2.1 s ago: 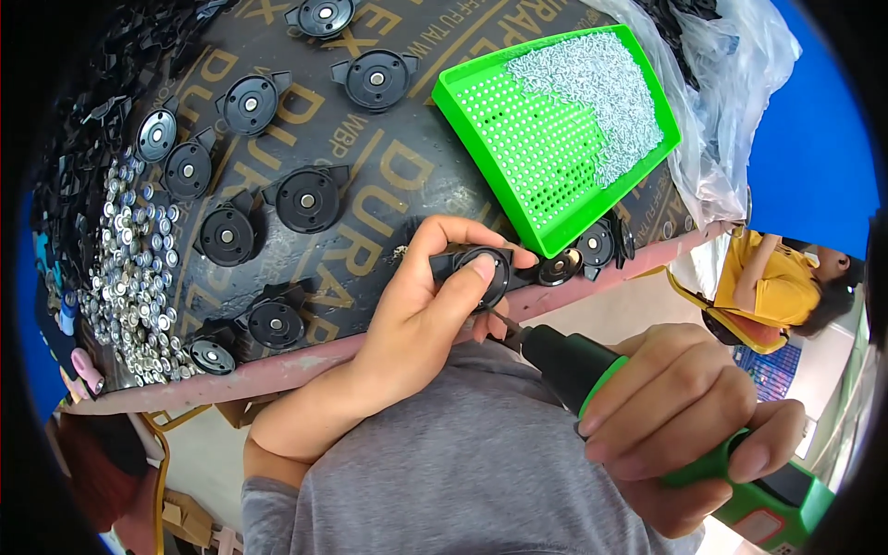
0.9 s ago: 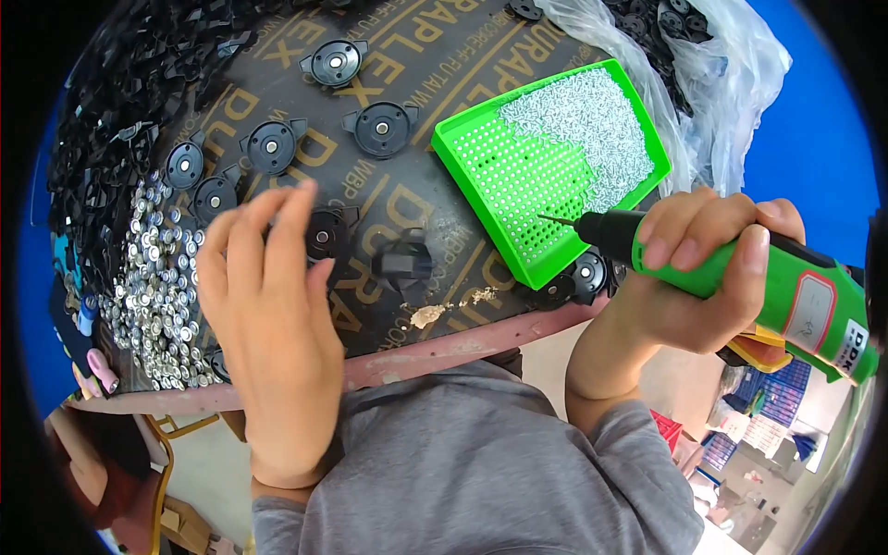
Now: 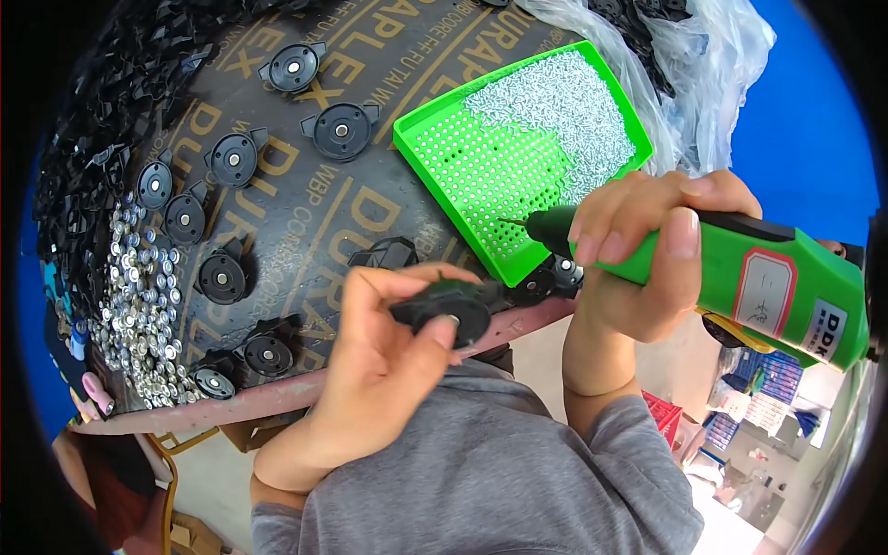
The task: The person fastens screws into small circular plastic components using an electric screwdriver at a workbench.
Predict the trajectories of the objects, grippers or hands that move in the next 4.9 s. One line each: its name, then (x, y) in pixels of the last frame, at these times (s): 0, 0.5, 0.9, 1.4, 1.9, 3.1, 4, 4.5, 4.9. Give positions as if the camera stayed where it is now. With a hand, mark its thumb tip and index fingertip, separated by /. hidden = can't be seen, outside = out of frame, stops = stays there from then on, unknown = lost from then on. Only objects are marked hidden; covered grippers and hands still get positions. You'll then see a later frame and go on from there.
green electric screwdriver: (701, 266) (658, 429) (637, 422) (697, 389) (698, 300) (662, 419) (708, 315) (669, 426) (662, 427)
round black plastic component: (447, 314) (464, 312) (464, 314) (477, 319) (481, 325) (478, 324) (487, 320) stops
left hand: (446, 325)/(425, 274) (467, 311)/(464, 281) (468, 320)/(463, 279) (482, 320)/(483, 289) (488, 327)/(498, 294) (489, 325)/(493, 290) (495, 328)/(495, 311) stops
right hand: (692, 222)/(700, 162) (687, 516)/(745, 457) (634, 497)/(692, 440) (721, 470)/(773, 411) (687, 261)/(698, 204) (682, 491)/(724, 426) (686, 281)/(698, 226) (724, 505)/(769, 446) (692, 513)/(745, 448)

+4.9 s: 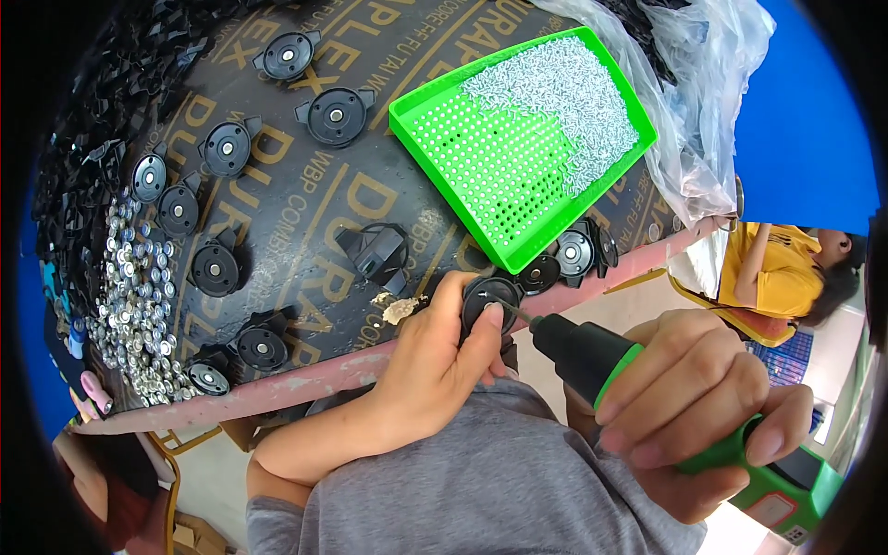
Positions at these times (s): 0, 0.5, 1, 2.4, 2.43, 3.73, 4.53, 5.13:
green electric screwdriver: (680, 419) (680, 416) (681, 422) (736, 356) (732, 378) (668, 432) stops
round black plastic component: (491, 304) (494, 305) (492, 305) (447, 255) stops
round black plastic component: (262, 348) (262, 348) (262, 348) (473, 336) (475, 335) (478, 336) (462, 350) (473, 344)
left hand: (497, 311)/(493, 300) (504, 317)/(494, 296) (500, 318)/(487, 293) (485, 332)/(485, 313) (485, 333)/(485, 314) (490, 340)/(481, 319) (481, 339)/(487, 323) (491, 345)/(486, 320)
right hand: (713, 513)/(769, 439) (730, 507)/(776, 432) (703, 517)/(771, 441) (779, 341)/(795, 271) (790, 398)/(814, 333) (715, 516)/(764, 446) (746, 521)/(786, 456) (731, 516)/(778, 450)

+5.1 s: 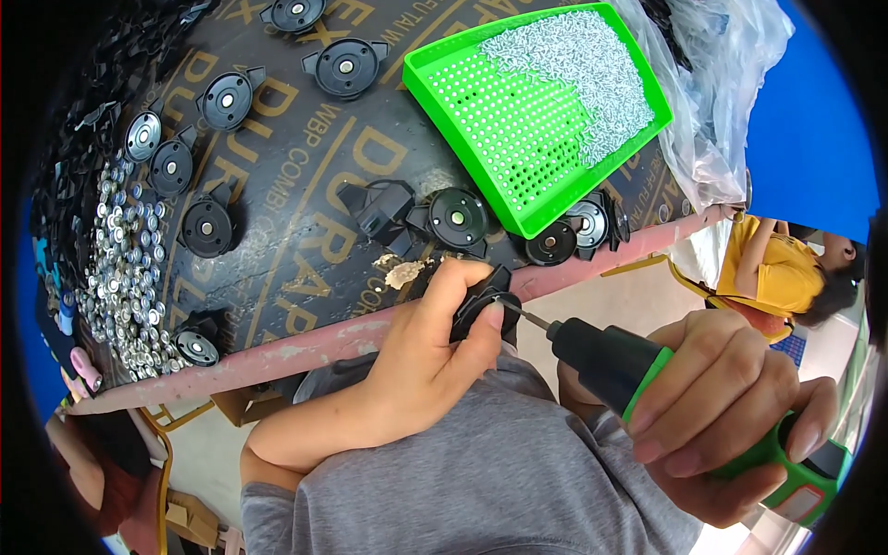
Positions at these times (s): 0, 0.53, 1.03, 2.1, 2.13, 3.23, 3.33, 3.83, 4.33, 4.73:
green electric screwdriver: (694, 413) (679, 416) (738, 279) (675, 426) (677, 425) (726, 236) (740, 269) (689, 411) (701, 421) (761, 335)
round black plastic component: (487, 308) (485, 305) (485, 303) (468, 288) (470, 289) (483, 306) (479, 303) (478, 300) (481, 295) (394, 286)
left hand: (496, 316)/(493, 289) (497, 316)/(487, 289) (493, 310)/(486, 288) (473, 295)/(468, 272) (472, 295)/(467, 273) (498, 314)/(502, 286) (492, 308)/(499, 282) (489, 304)/(495, 278) (493, 311)/(492, 282) (327, 265)/(261, 209)
right hand: (757, 501)/(805, 430) (707, 507)/(768, 423) (739, 250)/(755, 171) (682, 531)/(743, 456) (683, 526)/(740, 450) (741, 186)/(741, 109) (806, 297)/(817, 216) (704, 527)/(775, 447) (726, 502)/(793, 399) (799, 416)/(837, 346)

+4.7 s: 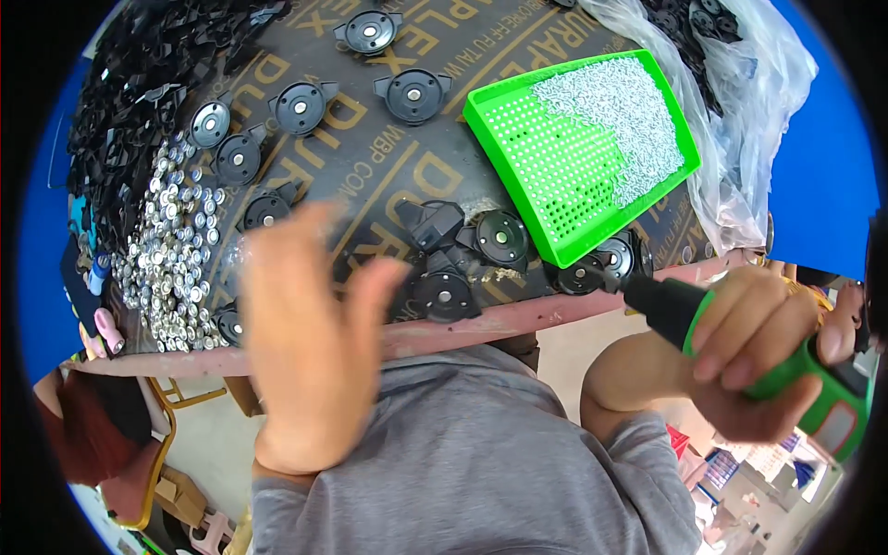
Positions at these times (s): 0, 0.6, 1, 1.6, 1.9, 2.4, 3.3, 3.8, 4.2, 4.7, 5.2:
green electric screwdriver: (752, 354) (744, 259) (718, 242) (723, 249) (754, 332) (670, 429) (730, 260) (729, 361) (685, 397) (689, 403) (733, 267)
round black plastic component: (266, 215) (335, 225) (637, 474) (643, 447) (511, 309) (506, 304) (496, 303) (497, 301) (496, 302) stops
left hand: (383, 270)/(331, 211) (343, 254)/(323, 205) (572, 494)/(630, 459) (619, 448)/(663, 392) (522, 327)/(527, 284) (509, 310)/(514, 276) (508, 313)/(504, 273) (510, 310)/(502, 269) unknown
right hand: (787, 426)/(819, 362) (750, 208)/(755, 160) (754, 198)/(746, 157) (757, 206)/(756, 163) (829, 369)/(827, 316) outside/(781, 514) (727, 199)/(730, 145) (811, 430)/(835, 354) (739, 482)/(781, 407) (689, 509)/(754, 433) (751, 240)/(759, 156)

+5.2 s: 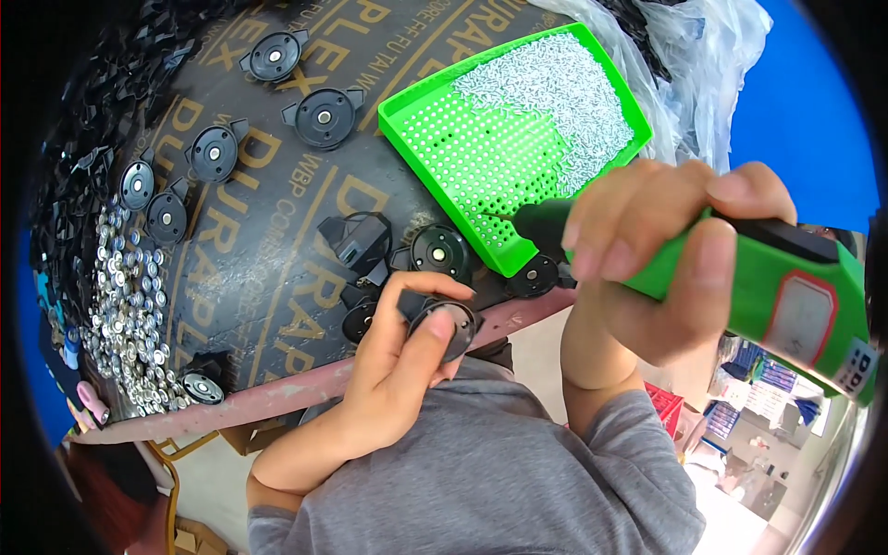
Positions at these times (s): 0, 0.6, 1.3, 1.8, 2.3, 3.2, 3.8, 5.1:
green electric screwdriver: (708, 275) (713, 388) (653, 452) (726, 339) (701, 253) (636, 467) (636, 458) (659, 458)
round black plastic component: (444, 327) (451, 316) (444, 320) (384, 314) stops
round black plastic component: (203, 386) (203, 386) (203, 386) (203, 386) (202, 377) (423, 325) (430, 325) (444, 326)
left hand: (451, 320)/(450, 290) (458, 315)/(457, 294) (455, 314)/(446, 307) (445, 346)/(403, 246) (218, 401)/(181, 359) (444, 335)/(430, 280) (447, 335)/(432, 286) (460, 326)/(460, 296)
right hand: (728, 240)/(733, 140) (794, 462)/(820, 402) (660, 535)/(727, 452) (752, 369)/(789, 313) (711, 194)/(710, 126) unknown

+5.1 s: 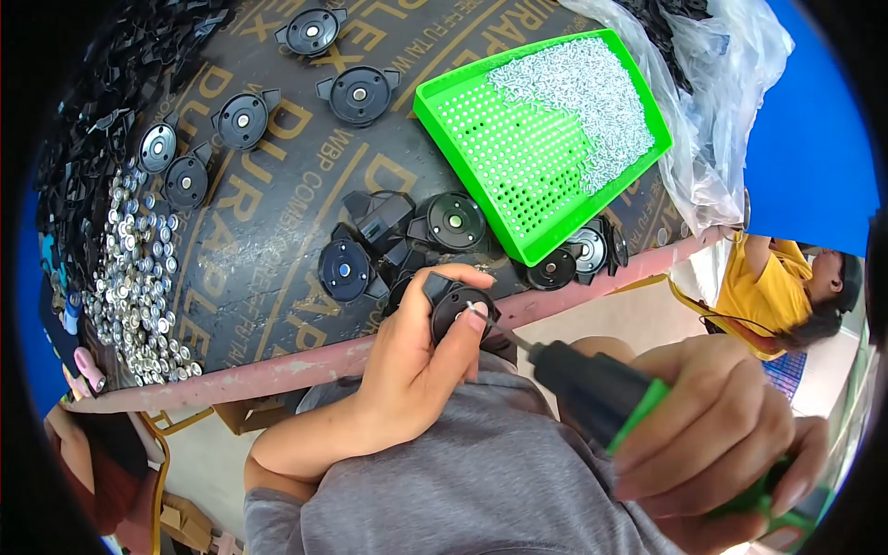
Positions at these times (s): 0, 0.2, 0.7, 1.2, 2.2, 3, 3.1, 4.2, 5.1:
green electric screwdriver: (677, 444) (663, 447) (663, 441) (705, 423) (691, 446) (635, 480) (636, 481) (748, 244) (716, 419)
round black plastic component: (462, 311) (463, 311) (464, 310) (462, 309) (469, 318) (469, 322) (470, 324) (510, 273) (510, 273)
round black plastic component: (186, 182) (186, 182) (186, 182) (186, 182) (186, 182) (186, 182) (186, 182) (203, 177) (473, 295)

